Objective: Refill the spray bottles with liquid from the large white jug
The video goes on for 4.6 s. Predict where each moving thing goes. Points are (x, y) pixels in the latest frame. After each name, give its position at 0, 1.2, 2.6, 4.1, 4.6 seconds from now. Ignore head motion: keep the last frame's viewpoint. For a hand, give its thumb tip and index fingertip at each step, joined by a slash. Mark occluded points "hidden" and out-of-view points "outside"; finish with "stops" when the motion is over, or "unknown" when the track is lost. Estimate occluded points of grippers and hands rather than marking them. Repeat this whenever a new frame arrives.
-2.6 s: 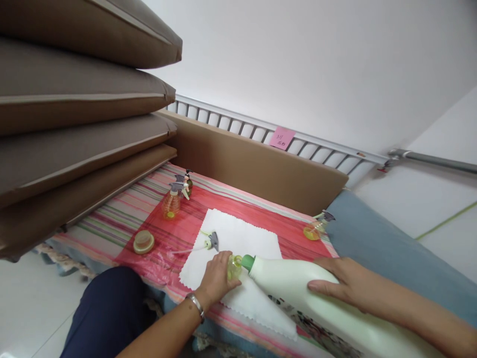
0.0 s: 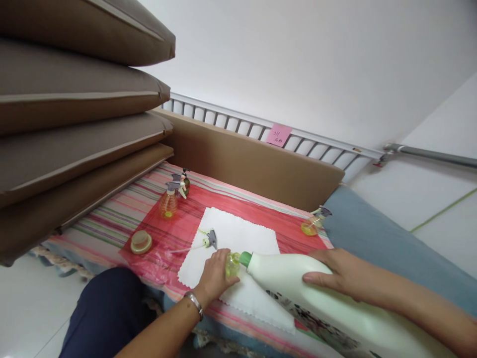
large white jug with green spout: (326, 299) (306, 308) (269, 238) stops
clear yellow spray bottle: (231, 266) (230, 264) (214, 268) (211, 268) (216, 267)
grey and pale green trigger spray head: (210, 239) (210, 239) (210, 239) hidden (221, 240)
left hand: (236, 280)/(231, 253) (233, 279)/(228, 251) (216, 285)/(213, 253) (213, 289)/(213, 252) (219, 290)/(217, 251)
right hand: (305, 273)/(309, 277) (305, 285)/(305, 291) (253, 258)/(254, 258) unknown

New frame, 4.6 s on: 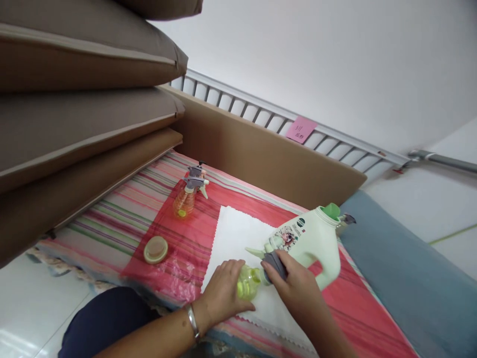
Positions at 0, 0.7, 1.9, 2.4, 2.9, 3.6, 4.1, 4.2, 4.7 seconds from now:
clear yellow spray bottle: (247, 283) (246, 282) (244, 282) (245, 285) (249, 286) (259, 297) (253, 291) stops
grey and pale green trigger spray head: (273, 265) (270, 260) (262, 262) (266, 267) (261, 266) (268, 266) (266, 266) stops
left hand: (253, 312)/(247, 264) (252, 311)/(246, 263) (253, 312)/(245, 264) (257, 314)/(248, 264) (266, 286)/(260, 262) (265, 272)/(262, 267) (264, 271)/(261, 267) (262, 270)/(260, 266) (260, 273)/(259, 268)
right hand: (264, 261)/(269, 265) (262, 256)/(266, 260) (254, 274)/(257, 268) (253, 273)/(260, 270) (250, 272)/(256, 274) (257, 279)/(256, 266) (252, 275)/(254, 263) (250, 276)/(254, 262) (249, 278)/(251, 264)

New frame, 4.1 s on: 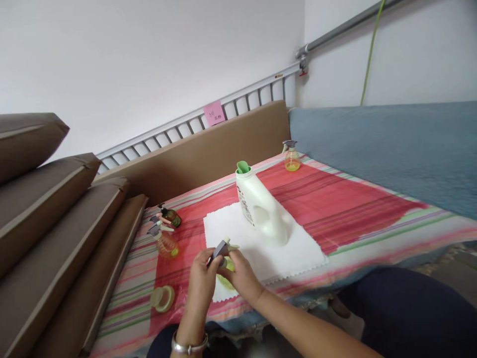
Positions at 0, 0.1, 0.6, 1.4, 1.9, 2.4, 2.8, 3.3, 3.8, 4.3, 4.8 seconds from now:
right hand: (218, 265)/(218, 254) (217, 266)/(218, 253) (219, 269)/(216, 257) (217, 268)/(216, 258) (218, 268)/(217, 257) (218, 267)/(218, 256) (217, 266)/(218, 257) (218, 266)/(219, 256) (218, 267)/(217, 258) (217, 266)/(218, 258) (234, 267)/(229, 259)

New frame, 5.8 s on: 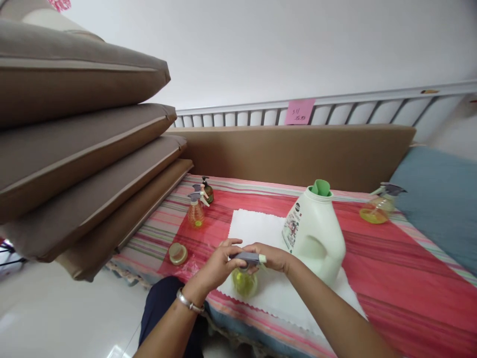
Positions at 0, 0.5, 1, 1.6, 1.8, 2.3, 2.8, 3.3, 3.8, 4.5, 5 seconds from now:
clear yellow spray bottle: (244, 281) (246, 282) (245, 282) (244, 285) (244, 285) (245, 285) (244, 286) (243, 285) (243, 285) (244, 281) (261, 294)
grey and pale green trigger spray head: (249, 260) (253, 262) (251, 259) (244, 260) (243, 261) (245, 260) (245, 260) (246, 259) (247, 258) (238, 245) (243, 241)
left hand: (247, 262)/(250, 258) (251, 265)/(254, 260) (252, 263)/(257, 257) (249, 277)/(237, 263) (248, 270)/(236, 256) (252, 277)/(247, 253) (251, 274)/(246, 253) (253, 274)/(251, 260) (254, 274)/(252, 260) (241, 259)/(243, 249) (249, 262)/(253, 255)
right hand: (243, 271)/(239, 264) (245, 276)/(241, 266) (250, 264)/(242, 255) (251, 264)/(243, 262) (252, 265)/(242, 261) (253, 265)/(243, 261) (254, 265)/(245, 260) (255, 265)/(246, 261) (255, 264)/(245, 261) (263, 306)/(269, 283) (277, 306)/(266, 272)

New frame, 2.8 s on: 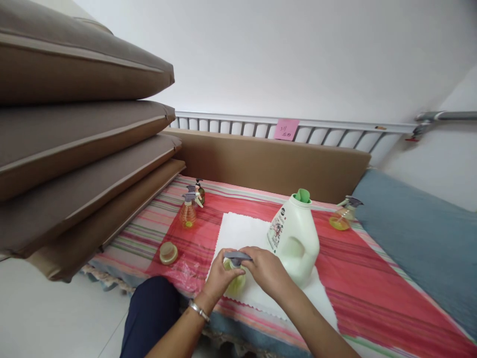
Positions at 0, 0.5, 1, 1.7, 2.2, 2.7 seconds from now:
clear yellow spray bottle: (236, 280) (234, 280) (234, 279) (236, 276) (254, 283) (262, 287)
grey and pale green trigger spray head: (237, 257) (238, 256) (238, 255) (231, 243) (240, 237) (246, 231)
left hand: (242, 270)/(237, 251) (243, 270)/(242, 257) (244, 269)/(242, 257) (233, 256)/(235, 247) (246, 255)/(248, 249) (252, 255)/(253, 248)
right hand: (245, 260)/(237, 257) (246, 260)/(237, 258) (246, 260)/(237, 257) (251, 299)/(255, 279) (267, 293)/(256, 266) (278, 295)/(255, 272)

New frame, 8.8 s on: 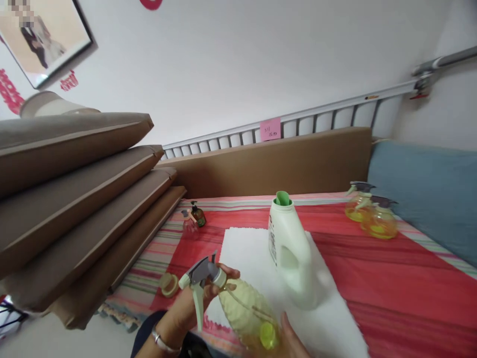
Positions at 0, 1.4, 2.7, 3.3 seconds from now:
clear yellow spray bottle: (251, 316) (217, 330) (219, 349) (250, 295)
grey and pale green trigger spray head: (200, 274) (162, 287) (176, 306) (163, 276)
left hand: (217, 288)/(227, 271) (193, 280)/(196, 289) (202, 291)/(206, 305) (169, 257)/(174, 257)

